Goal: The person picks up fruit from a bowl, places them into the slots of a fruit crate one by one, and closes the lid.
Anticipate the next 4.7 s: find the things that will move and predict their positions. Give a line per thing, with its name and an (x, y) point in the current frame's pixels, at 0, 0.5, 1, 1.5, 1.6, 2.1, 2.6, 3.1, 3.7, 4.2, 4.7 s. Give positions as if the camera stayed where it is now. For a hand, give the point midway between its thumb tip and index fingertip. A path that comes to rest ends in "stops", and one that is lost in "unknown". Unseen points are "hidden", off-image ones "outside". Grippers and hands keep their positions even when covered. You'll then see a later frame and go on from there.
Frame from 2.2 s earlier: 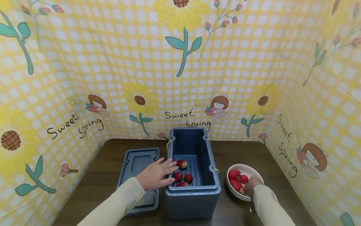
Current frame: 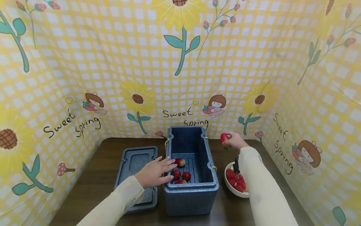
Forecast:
large red strawberry with green top: (225, 139) (214, 134) (203, 129) (191, 128) (190, 128) (185, 133) (184, 139) stops
right hand: (216, 138) (206, 132) (195, 128) (183, 127) (181, 128) (177, 131) (176, 137) stops

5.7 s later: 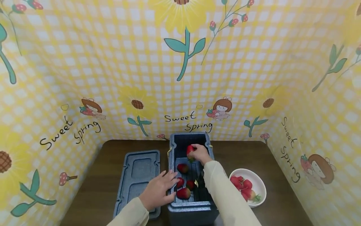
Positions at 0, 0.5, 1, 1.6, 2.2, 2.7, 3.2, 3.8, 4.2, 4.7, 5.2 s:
large red strawberry with green top: (191, 152) (187, 173) stops
red strawberry: hidden hidden (244, 197) (243, 196) (243, 196) (245, 195) (246, 170) (248, 152) (238, 150) (217, 146) (203, 144)
right hand: (183, 149) (196, 139) (238, 176) (233, 188) (230, 193) (233, 193) (235, 167) (237, 146) (227, 143) (206, 137) (194, 136)

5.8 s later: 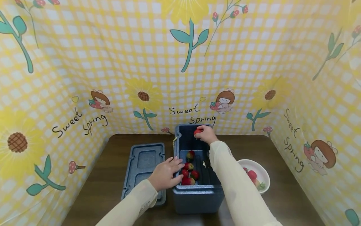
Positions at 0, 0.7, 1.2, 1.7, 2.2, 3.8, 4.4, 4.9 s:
red strawberry: (198, 132) (195, 141) (187, 161) stops
red strawberry: (242, 181) (242, 181) (242, 181) (242, 181) (242, 181) (242, 181) (246, 175) (245, 159)
right hand: (190, 132) (187, 140) (185, 139) (200, 122) (242, 135) (233, 182) (235, 175) (237, 159)

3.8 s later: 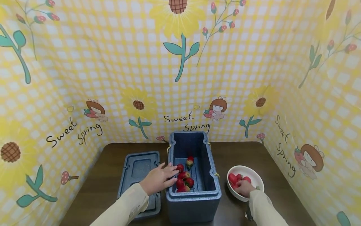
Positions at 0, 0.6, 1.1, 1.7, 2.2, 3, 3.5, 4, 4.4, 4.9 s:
red strawberry: (236, 186) (240, 180) (239, 165) (241, 141) (228, 138) (205, 135) (198, 132) (186, 132) (183, 137) (183, 147)
right hand: (228, 189) (229, 182) (231, 165) (232, 141) (220, 137) (197, 135) (190, 133) (178, 133) (175, 138) (177, 148)

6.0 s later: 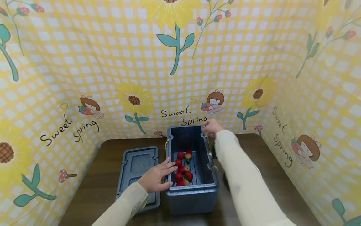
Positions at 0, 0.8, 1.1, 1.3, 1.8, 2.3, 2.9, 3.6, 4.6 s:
red strawberry: (231, 171) (231, 171) (231, 171) (231, 171) (231, 171) (231, 172) (234, 158) (226, 136) (203, 126)
right hand: (195, 129) (234, 151) (231, 164) (229, 169) (225, 172) (221, 172) (225, 158) (217, 136) (195, 127)

